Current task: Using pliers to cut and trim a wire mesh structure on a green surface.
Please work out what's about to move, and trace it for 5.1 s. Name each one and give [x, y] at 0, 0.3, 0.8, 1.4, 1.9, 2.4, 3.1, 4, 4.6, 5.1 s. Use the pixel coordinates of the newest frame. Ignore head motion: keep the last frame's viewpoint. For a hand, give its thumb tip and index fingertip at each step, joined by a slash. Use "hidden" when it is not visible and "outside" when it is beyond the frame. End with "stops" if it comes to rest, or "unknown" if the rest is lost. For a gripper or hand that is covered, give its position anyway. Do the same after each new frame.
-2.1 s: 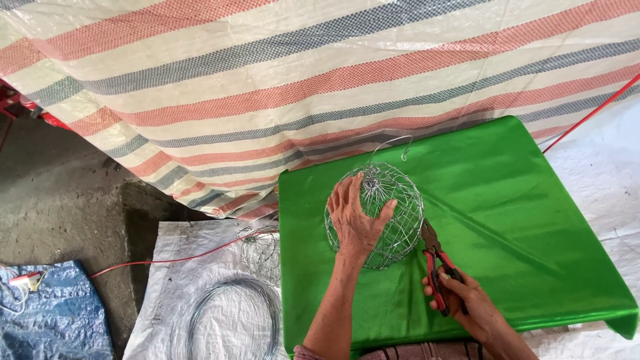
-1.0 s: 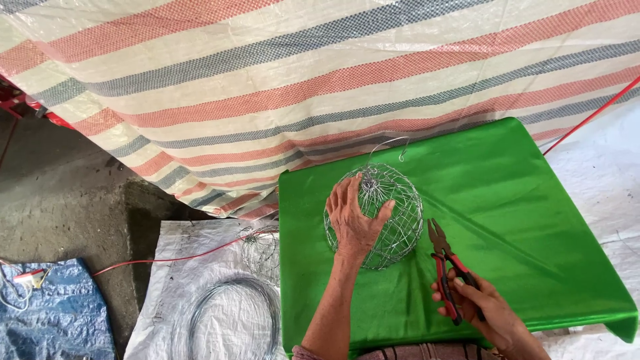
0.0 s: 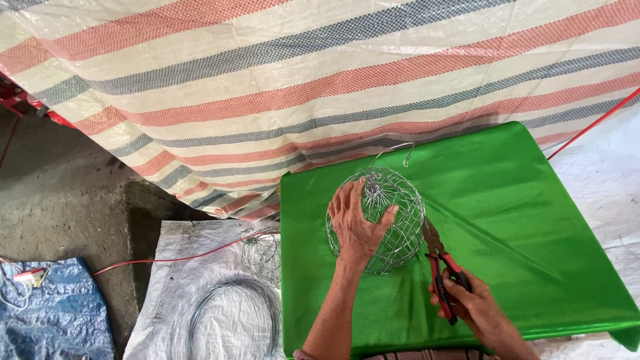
red and black pliers: [439, 259] [449, 255] [442, 250] [443, 245] [444, 246] [443, 270] [430, 268] [420, 275] stops
right hand: [444, 281]/[435, 273] [461, 279]/[449, 266] [453, 273]/[442, 254] [455, 268]/[442, 255] [455, 264]/[446, 262] [458, 300]/[444, 282] [437, 296]/[434, 297] [431, 306]/[418, 294] [430, 305]/[419, 299] [425, 302]/[421, 301]

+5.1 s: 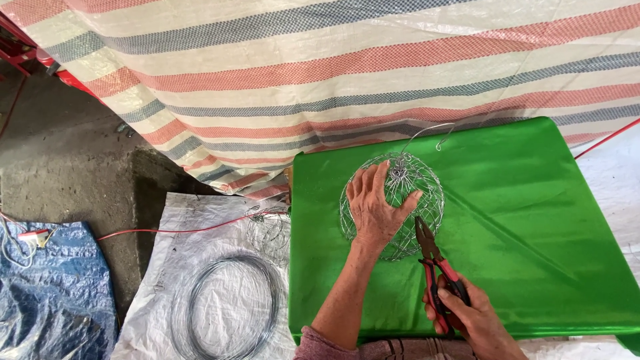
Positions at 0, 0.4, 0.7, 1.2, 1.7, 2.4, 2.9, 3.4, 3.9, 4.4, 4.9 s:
red and black pliers: [433, 262] [433, 271] [430, 267] [439, 270] [436, 256] [435, 250] [440, 246] [479, 240] [480, 244] [482, 255] [449, 259]
left hand: [418, 195]/[387, 165] [419, 195]/[387, 164] [418, 194]/[386, 164] [412, 193]/[386, 164] [400, 190]/[388, 164] [401, 191]/[388, 165] [400, 192]/[387, 165] [400, 208]/[374, 184] [394, 191]/[381, 189] [375, 180]/[373, 178] [371, 193]/[375, 179]
right hand: [440, 291]/[435, 290] [449, 303]/[436, 280] [442, 296]/[428, 292] [452, 301]/[436, 287] [451, 286]/[435, 283] [450, 279]/[434, 272] [466, 270]/[447, 261] [494, 276]/[474, 258] [493, 278]/[474, 267] [500, 292]/[482, 258] [468, 291]/[451, 264]

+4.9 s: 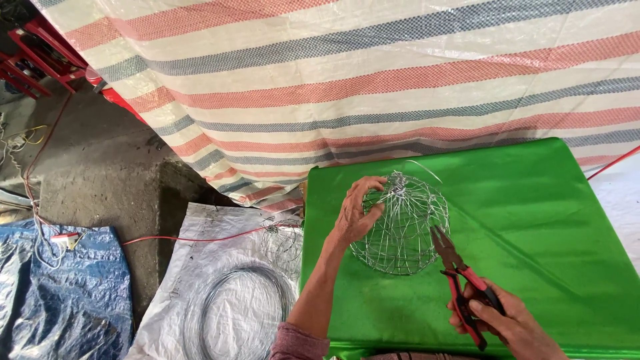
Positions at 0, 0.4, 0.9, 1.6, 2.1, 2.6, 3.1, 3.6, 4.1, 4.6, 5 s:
red and black pliers: [455, 272] [449, 266] [433, 272] [431, 262] [430, 268] [432, 266] [429, 276] [435, 278] [452, 260] [457, 247] [462, 238]
left hand: [379, 204]/[382, 191] [409, 218]/[383, 177] [401, 209]/[388, 185] [400, 210]/[389, 188] [404, 211]/[391, 186] [403, 210]/[390, 187] [403, 212]/[390, 188] [405, 211]/[392, 188] stops
right hand: [474, 304]/[457, 277] [463, 298]/[452, 285] [452, 300]/[434, 274] [446, 289]/[432, 283] [448, 297]/[431, 287] [446, 295]/[433, 295] [446, 307]/[430, 288] [452, 307]/[436, 299] [465, 287]/[450, 274] [471, 275]/[460, 265] [478, 261]/[465, 261]

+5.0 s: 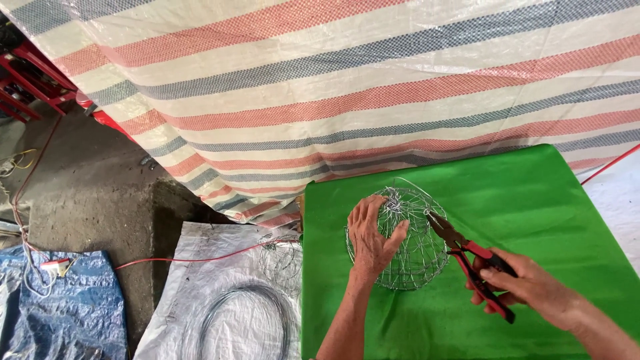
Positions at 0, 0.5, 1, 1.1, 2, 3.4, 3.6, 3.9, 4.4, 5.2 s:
red and black pliers: [463, 250] [472, 234] [464, 238] [464, 237] [471, 238] [452, 261] [454, 261] [464, 258] [469, 262] [445, 275]
right hand: [481, 274]/[468, 274] [500, 249]/[474, 242] [481, 255]/[473, 258] [481, 254]/[477, 260] [491, 253]/[482, 259] [464, 290]/[454, 282] [468, 286]/[458, 283] [481, 281]/[473, 284] [492, 286]/[477, 278] [466, 303]/[449, 281]

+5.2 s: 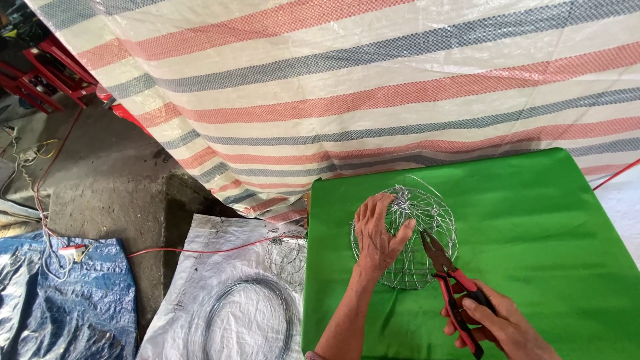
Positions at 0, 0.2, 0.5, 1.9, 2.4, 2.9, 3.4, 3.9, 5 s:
red and black pliers: [447, 274] [446, 273] [443, 273] [493, 278] [479, 289] [463, 282] [451, 276] [452, 276] [475, 279]
left hand: [411, 220]/[395, 199] [410, 220]/[396, 200] [409, 219]/[394, 199] [396, 212]/[384, 192] [407, 218]/[399, 197] [424, 221]/[395, 190] [423, 220]/[397, 194] [423, 220]/[398, 195] [266, 245]/[268, 221]
right hand: [466, 302]/[450, 281] [460, 302]/[446, 286] [456, 303]/[447, 291] [504, 315]/[490, 294] [493, 324]/[480, 304] [474, 314]/[463, 293] [460, 308]/[452, 293] [460, 305]/[454, 302] [491, 311]/[473, 288]

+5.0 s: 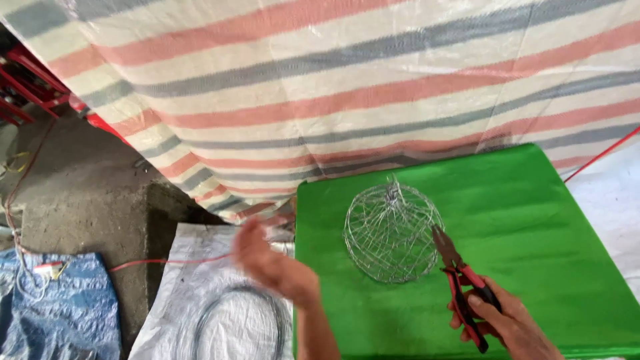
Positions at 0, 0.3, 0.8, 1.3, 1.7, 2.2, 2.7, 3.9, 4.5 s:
red and black pliers: [456, 269] [449, 263] [456, 267] [467, 288] [457, 294] [451, 290] [457, 275] [445, 269] [459, 279]
left hand: [250, 246]/[251, 223] [392, 223]/[348, 201] [405, 215]/[384, 196] [406, 222]/[392, 191] [401, 218]/[390, 187] [409, 218]/[392, 191] stops
right hand: [471, 299]/[455, 278] [465, 292]/[454, 265] [471, 295]/[458, 268] [493, 323]/[473, 306] [480, 327]/[466, 314] [467, 323]/[456, 312] [476, 302]/[461, 297] [463, 295]/[449, 296] [483, 308]/[464, 295]

